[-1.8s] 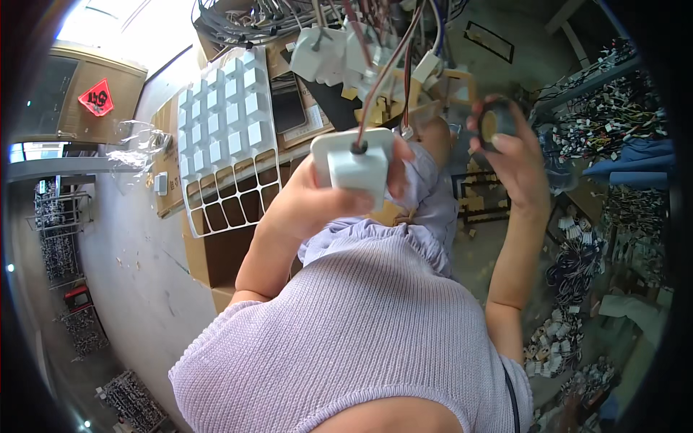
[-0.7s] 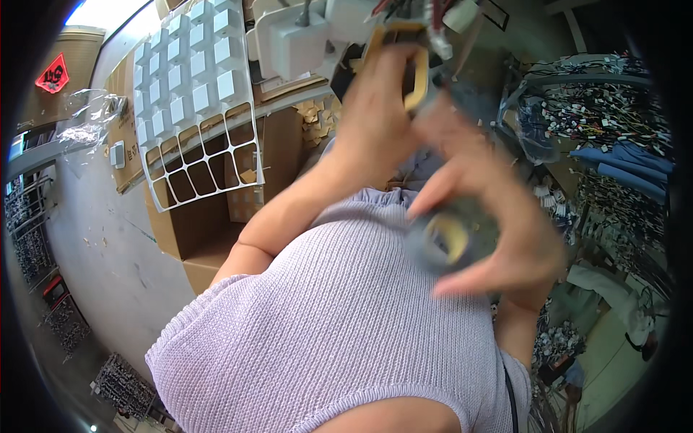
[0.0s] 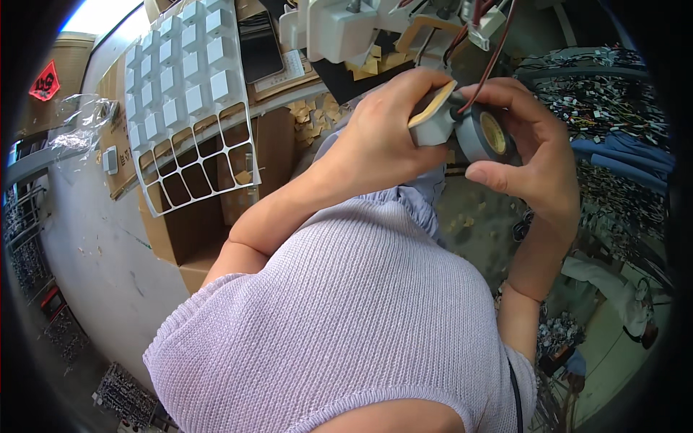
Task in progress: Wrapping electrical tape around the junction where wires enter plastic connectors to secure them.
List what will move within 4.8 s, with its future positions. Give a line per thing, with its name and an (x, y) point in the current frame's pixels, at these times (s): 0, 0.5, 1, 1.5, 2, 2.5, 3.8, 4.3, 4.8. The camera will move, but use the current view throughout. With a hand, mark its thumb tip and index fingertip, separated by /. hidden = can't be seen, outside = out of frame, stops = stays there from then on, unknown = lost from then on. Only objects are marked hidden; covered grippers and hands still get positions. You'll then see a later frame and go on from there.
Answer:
roll of gray electrical tape: (485, 135) (477, 153) (449, 113) (461, 124) (499, 147) (503, 129) (504, 157) (445, 79) (446, 85)
white square connector with wires: (433, 116) (428, 96) (443, 199) (454, 222) (470, 254) (459, 184) (458, 213) (451, 142) (440, 168)
left hand: (440, 148)/(446, 91) (439, 121)/(438, 70) (425, 190)/(482, 234) (435, 215)/(477, 271) (458, 243)/(478, 310) (466, 198)/(493, 209) (456, 199)/(487, 247) (474, 154)/(482, 145) (416, 70)/(495, 148)
right hand: (475, 175)/(474, 98) (462, 200)/(470, 84) (501, 180)/(443, 49) (526, 179)/(483, 71) (514, 219)/(492, 194) (500, 156)/(488, 144) (499, 199)/(479, 154) (581, 210)/(511, 117) (502, 82)/(473, 29)

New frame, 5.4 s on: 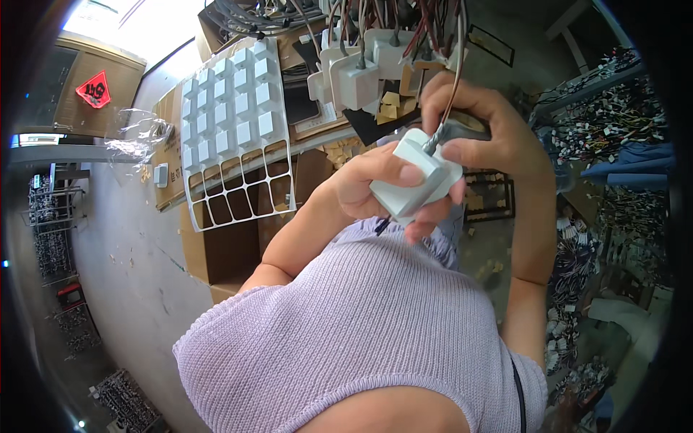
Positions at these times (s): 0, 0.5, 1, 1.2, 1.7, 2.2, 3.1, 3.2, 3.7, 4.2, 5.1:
roll of gray electrical tape: (463, 130) (422, 108) (471, 151) (480, 137) (469, 129) (436, 145) (460, 197) (473, 194) (533, 176) (446, 127) (480, 139)
white square connector with wires: (416, 176) (428, 161) (437, 191) (425, 157) (436, 165) (424, 182) (398, 194) (385, 197) (457, 84) (457, 84) hidden
white square connector with wires: hidden hidden hidden hidden hidden hidden hidden hidden hidden (326, 17) (411, 126)
left hand: (412, 164)/(454, 194) (439, 186)/(438, 163) (439, 218)/(454, 192) (436, 180)/(438, 150) (445, 188)/(443, 162) (437, 207)/(448, 193) (389, 211)/(417, 165) (372, 207)/(395, 159) (299, 65)/(297, 44) (335, 63)/(314, 37) (417, 155)/(427, 85)
right hand: (455, 157)/(440, 130) (432, 131)/(442, 90) (475, 181)/(445, 148) (471, 157)/(460, 136) (449, 125)/(484, 98) (455, 164)/(444, 133) (443, 207)/(447, 221) (497, 209)/(480, 227) (575, 171)/(521, 124) (487, 118)/(423, 48) (464, 165)/(479, 99)

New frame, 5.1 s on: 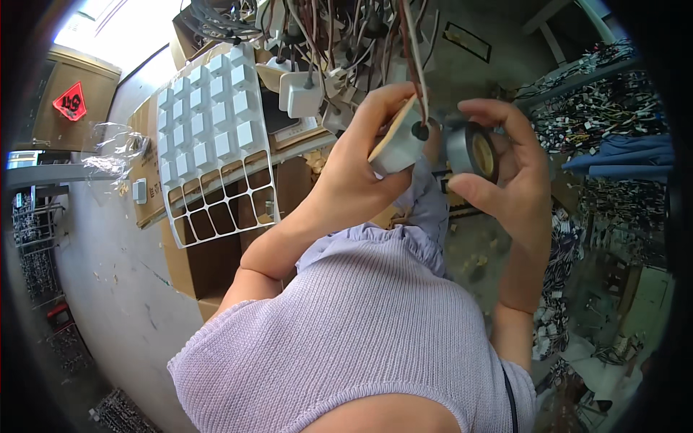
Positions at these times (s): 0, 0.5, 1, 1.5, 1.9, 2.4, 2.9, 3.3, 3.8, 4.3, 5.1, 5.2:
roll of gray electrical tape: (473, 153) (469, 152) (374, 136) (411, 141) (429, 133) (476, 130) (410, 91) (466, 142) (444, 124) (450, 122) (416, 103) (418, 101)
white square connector with wires: (401, 139) (421, 143) (447, 157) (439, 224) (437, 215) (435, 157) (438, 141) (430, 186) (418, 144) (422, 126) (417, 165) (413, 167)
left hand: (407, 167)/(418, 96) (412, 170)/(424, 106) (435, 179)/(454, 146) (385, 223)/(453, 278) (396, 219)/(454, 256) (421, 195)/(443, 175) (425, 174)/(438, 151) (394, 198)/(454, 213) (428, 151)/(430, 158) (439, 153)/(417, 101) (428, 138)/(440, 134) (428, 142)/(440, 143)
right hand: (458, 180)/(471, 111) (466, 197)/(448, 117) (489, 185)/(448, 71) (465, 184)/(425, 165) (464, 181)/(450, 171) (487, 163)/(454, 137) (525, 163)/(446, 117) (466, 179)/(442, 141) (460, 147)/(452, 69) (481, 141)/(447, 116) (433, 118)/(439, 68) (432, 108)/(434, 62)

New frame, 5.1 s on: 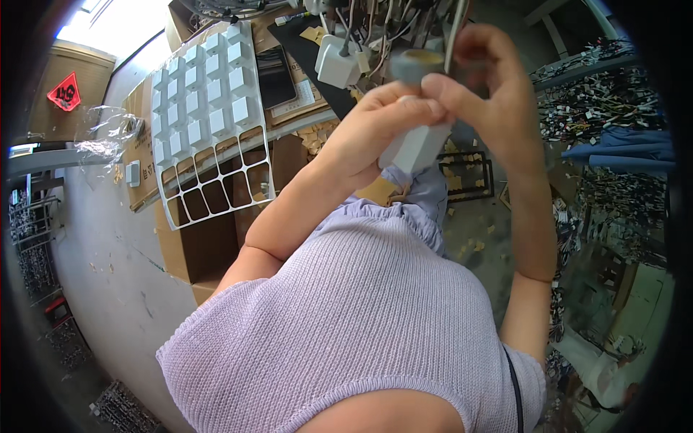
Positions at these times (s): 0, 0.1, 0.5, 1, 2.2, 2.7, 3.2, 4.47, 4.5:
roll of gray electrical tape: (420, 68) (421, 67) (424, 98) hidden hidden (489, 143) (488, 132) (454, 126) (454, 127)
white square connector with wires: (417, 141) (413, 142) (411, 147) (403, 167) (385, 123) hidden hidden hidden hidden
white square connector with wires: hidden hidden hidden hidden (329, 16) (229, 75) (420, 161) (403, 120) (404, 120)
left hand: (432, 104)/(444, 103) (433, 108)/(444, 110) (418, 100)/(440, 100) (426, 139)/(431, 145) (321, 24)/(316, 6) (260, 57)/(220, 58) (417, 183)/(421, 115) (407, 146)/(413, 84) (407, 146)/(414, 83)
right hand: (437, 83)/(443, 36) (436, 74)/(438, 31) (454, 105)/(440, 61) (449, 137)/(453, 123) (594, 169)/(562, 186) (535, 118)/(498, 127) (488, 142)/(478, 91) (443, 162)/(443, 92) (443, 164)/(441, 94)

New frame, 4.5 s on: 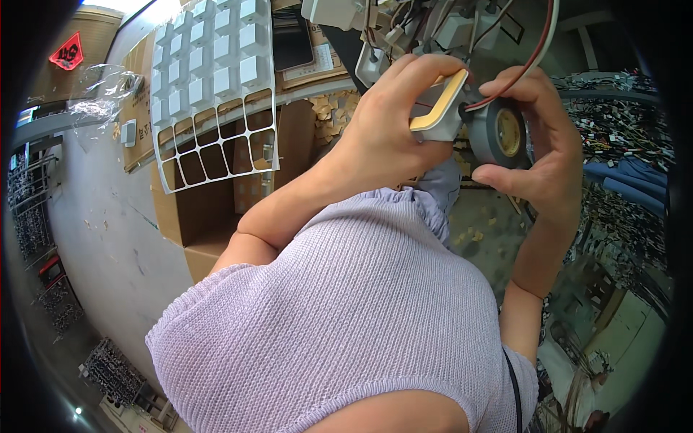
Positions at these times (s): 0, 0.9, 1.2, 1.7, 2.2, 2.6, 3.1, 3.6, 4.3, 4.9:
roll of gray electrical tape: (499, 134) (431, 76) (446, 81) (468, 90) (474, 127) (454, 100) (458, 103) (449, 96) (427, 87) (503, 126)
white square connector with wires: (440, 110) (441, 154) (443, 195) (442, 168) (432, 101) (432, 165) (437, 191) (438, 185) (422, 106) (433, 132)
left hand: (438, 139)/(459, 72) (437, 167)/(479, 179) (421, 185)/(464, 245) (434, 190)/(468, 202) (439, 128)/(438, 97) (423, 161)/(465, 201) (409, 175)/(448, 248) (415, 170)/(456, 234) (441, 120)/(431, 88) (434, 148)/(461, 163)
right hand: (478, 171)/(493, 94) (498, 127)/(467, 36) (492, 167)/(454, 129) (480, 142)/(467, 131) (468, 154)/(463, 108) (487, 149)/(463, 62) (487, 162)/(462, 134) (468, 150)/(464, 142) (491, 111)/(455, 104) (486, 140)/(473, 112)

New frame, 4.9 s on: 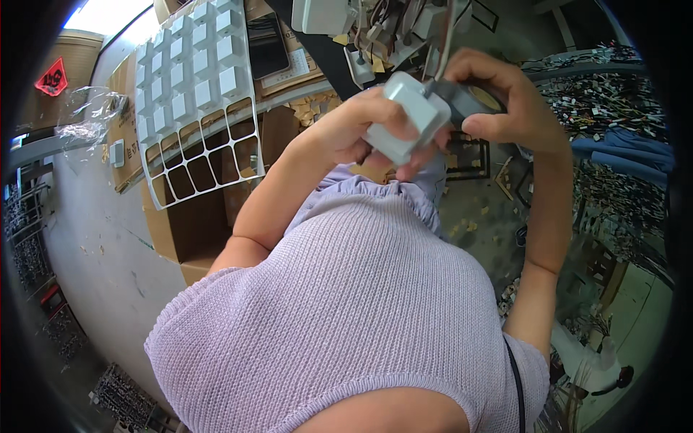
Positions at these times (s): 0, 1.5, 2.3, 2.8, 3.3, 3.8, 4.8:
roll of gray electrical tape: (476, 104) hidden hidden hidden (409, 75) (466, 48) (513, 38)
white square connector with wires: (407, 118) (373, 107) (353, 139) (495, 124) hidden hidden hidden
white square connector with wires: hidden hidden hidden hidden (331, 26) (321, 89) (246, 120)
white square connector with wires: hidden hidden hidden hidden (368, 5) (441, 198) outside
left hand: (409, 132)/(439, 145) (375, 106)/(377, 99) (361, 139)/(367, 128) (451, 175)/(459, 99) (349, 37)/(331, 12) (344, 95)/(365, 47) (222, 115)/(272, 86)
right hand: (461, 119)/(445, 95) (421, 135)/(416, 107) (375, 143)/(382, 138) (590, 253)/(549, 249) (427, 23)/outside (515, 14)/outside (539, 23)/(506, 1)

